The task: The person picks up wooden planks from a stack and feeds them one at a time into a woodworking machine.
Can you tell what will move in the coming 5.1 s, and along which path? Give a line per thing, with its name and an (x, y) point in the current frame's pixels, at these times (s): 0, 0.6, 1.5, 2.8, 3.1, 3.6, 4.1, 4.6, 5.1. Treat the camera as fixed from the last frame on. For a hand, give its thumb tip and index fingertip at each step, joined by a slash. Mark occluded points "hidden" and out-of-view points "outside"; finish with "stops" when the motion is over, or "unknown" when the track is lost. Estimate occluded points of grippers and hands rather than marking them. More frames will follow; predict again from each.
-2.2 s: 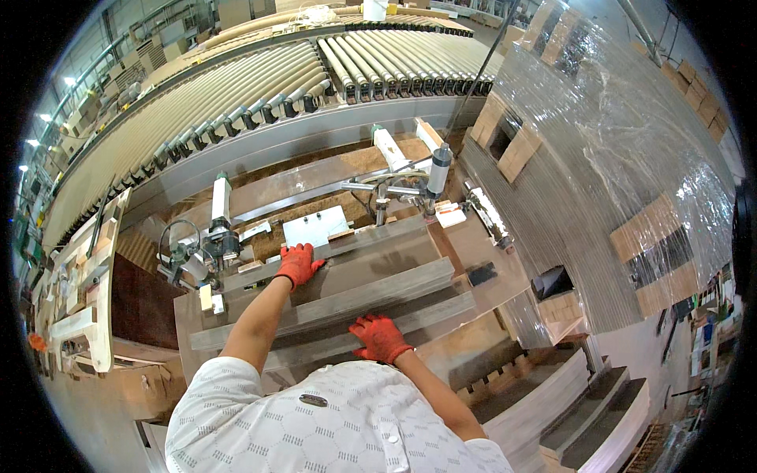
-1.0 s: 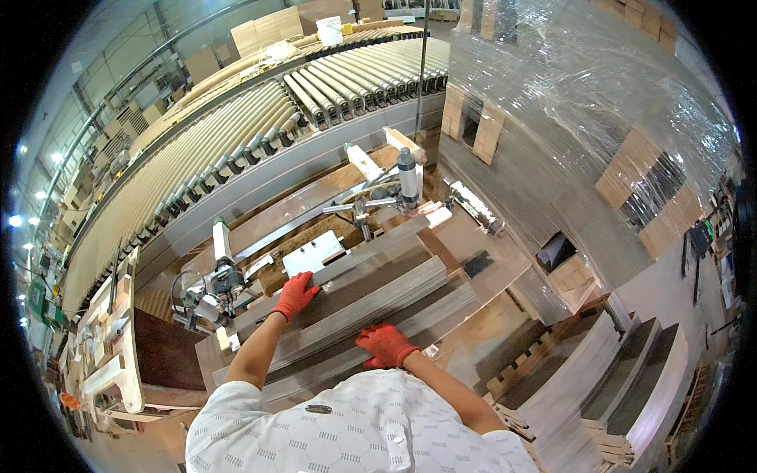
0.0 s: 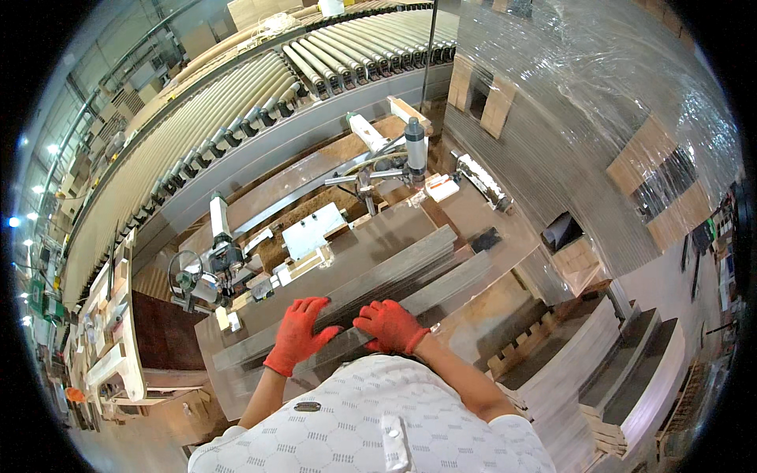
grey wooden plank: (352, 336) (328, 260) (323, 250) (329, 249) (328, 247) (326, 249) (326, 250) (324, 249) (323, 244)
left hand: (334, 332)/(325, 302) (318, 284)/(305, 264) (317, 263)/(309, 252) (323, 263)/(313, 251) (327, 260)/(313, 251) (331, 258)/(314, 252) (337, 255)/(321, 249) (335, 254)/(319, 247) (332, 250)/(317, 244)
right hand: (371, 345)/(360, 324) (371, 330)/(367, 313) (377, 340)/(375, 314) (377, 340)/(377, 313) (377, 339)/(378, 312) (379, 336)/(380, 310) (382, 335)/(384, 309) (381, 332)/(383, 306) (378, 327)/(379, 301)

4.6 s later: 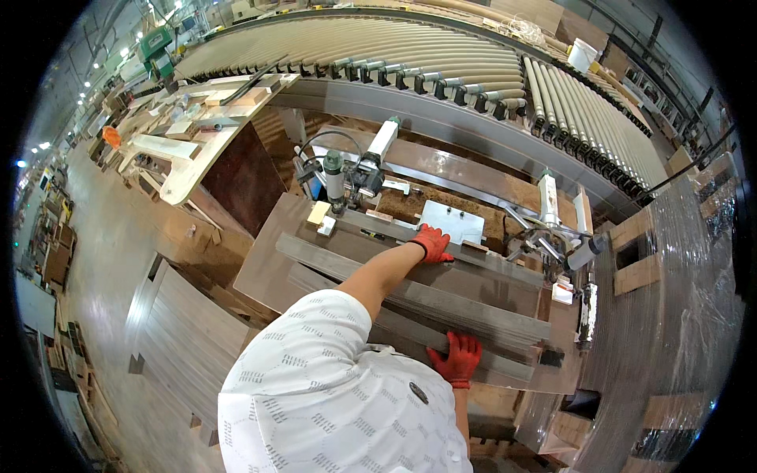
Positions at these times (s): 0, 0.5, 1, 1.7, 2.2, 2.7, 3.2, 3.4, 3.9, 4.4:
grey wooden plank: (447, 248) (450, 244) (448, 250) (449, 250) (454, 256) (444, 295) (463, 304) stops
grey wooden plank: (412, 331) (412, 331) (412, 331) (412, 331) (412, 331) (412, 331) (426, 337) (452, 318) (452, 257) (446, 247)
left hand: (450, 259)/(442, 241) (451, 255)/(443, 237) (450, 261)/(442, 242) (448, 261)/(448, 246) (440, 262)/(446, 245) (413, 301)/(425, 279) (422, 346)/(444, 315) (435, 336)/(451, 305) (438, 268)/(441, 248) (436, 255)/(441, 238)
right hand: (428, 349)/(450, 334) (430, 343)/(451, 328) (428, 351)/(449, 335) (428, 354)/(449, 339) (421, 349)/(443, 332) (421, 350)/(441, 331) (433, 357)/(456, 339) (460, 343)/(489, 326) (439, 350)/(453, 338) (441, 345)/(455, 335)

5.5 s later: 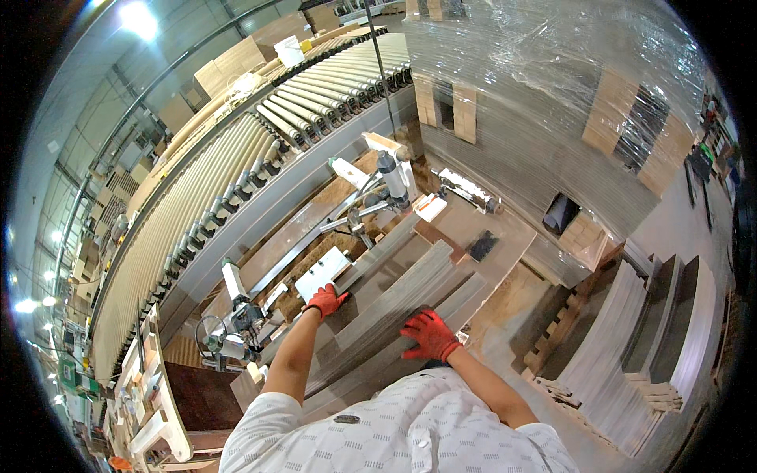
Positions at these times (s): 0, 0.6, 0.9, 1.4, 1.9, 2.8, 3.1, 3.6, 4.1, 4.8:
grey wooden plank: (342, 283) (340, 282) (337, 282) (333, 279) (340, 285) (339, 284) (336, 284) (358, 280) (362, 321) (369, 309)
left hand: (349, 295)/(328, 290) (348, 292)/(328, 288) (346, 291)/(327, 287) (342, 287)/(324, 284) (347, 292)/(329, 287) (341, 295)/(329, 290) (335, 299)/(325, 289) (361, 298)/(348, 273) (351, 353)/(338, 330) (389, 367)/(375, 331)

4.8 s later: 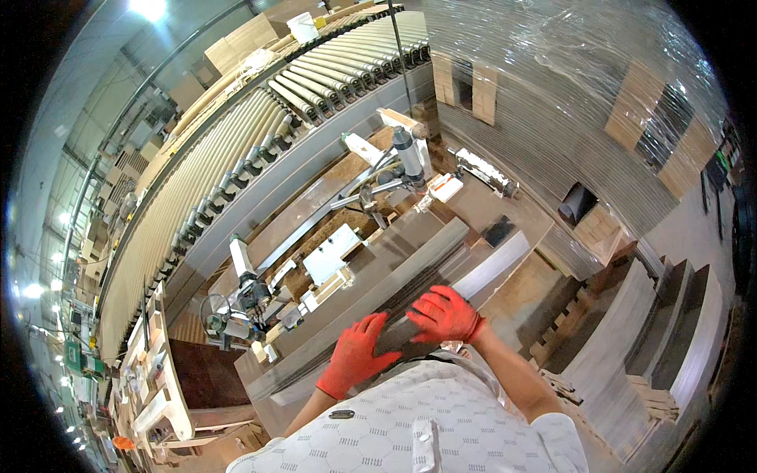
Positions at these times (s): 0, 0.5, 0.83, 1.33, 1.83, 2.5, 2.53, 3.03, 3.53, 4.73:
grey wooden plank: (399, 335) (360, 275) (345, 269) stops
left hand: (396, 353)/(383, 315) (348, 297)/(334, 274) (338, 288)/(328, 274) (343, 282)/(335, 270) (353, 277)/(338, 268) (357, 275)/(338, 269) (358, 275)/(338, 269) (356, 273)/(335, 267) (352, 269)/(333, 263) (356, 274)/(336, 269)
right hand: (416, 339)/(411, 313) (413, 307)/(416, 288) (422, 328)/(421, 310) (427, 323)/(429, 308) (429, 322)/(429, 307) (431, 318)/(432, 308) (432, 319)/(432, 308) (431, 316)/(430, 305) (428, 313)/(427, 304) (435, 317)/(434, 311)

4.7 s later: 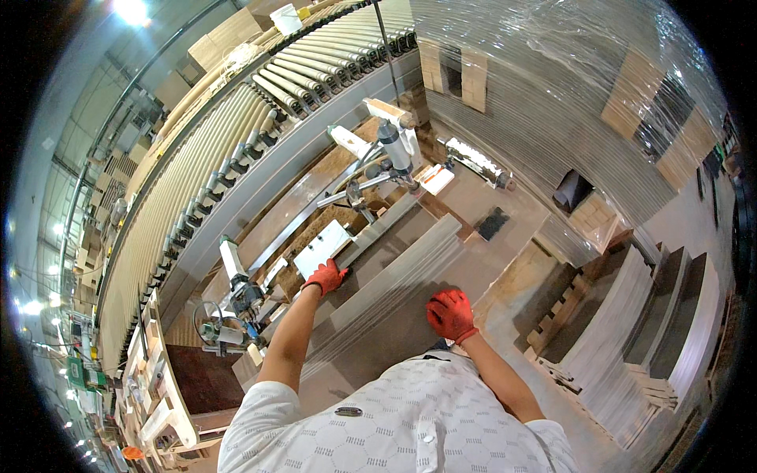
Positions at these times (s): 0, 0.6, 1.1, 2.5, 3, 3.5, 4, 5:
stack of grey wooden planks: (378, 299) (378, 299) (378, 299) (372, 297) (321, 339) (324, 334) (335, 331) (368, 323)
left hand: (348, 270)/(328, 266) (344, 271)/(327, 268) (340, 275)/(324, 270) (352, 322)/(341, 298) (227, 396)/(227, 386) (242, 396)/(246, 384) (257, 403)/(259, 390) (252, 418)/(253, 405)
right hand: (430, 314)/(429, 307) (427, 313)/(427, 307) (427, 314)/(427, 307) (457, 202)/(451, 200) (463, 202)/(444, 203) (469, 201)/(449, 199) (461, 208)/(443, 211) (482, 228)/(458, 229)

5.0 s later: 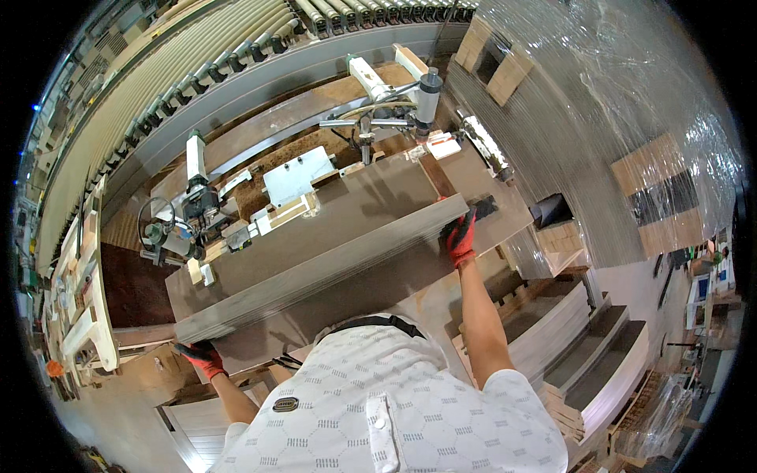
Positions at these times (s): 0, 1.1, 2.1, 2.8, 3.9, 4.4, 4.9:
stack of grey wooden planks: (329, 265) (333, 274) (330, 271) (324, 276) (300, 287) stops
left hand: (176, 344)/(179, 328) (167, 351)/(173, 330) (159, 344)/(168, 315) (164, 338)/(167, 326) (175, 326)/(193, 321) (174, 344)/(187, 322) (177, 347)/(183, 328)
right hand: (470, 208)/(446, 200) (494, 217)/(468, 202) (486, 201)/(452, 188) (472, 201)/(446, 203) (483, 203)/(467, 201) (482, 197)/(465, 198) (482, 195)/(466, 196)

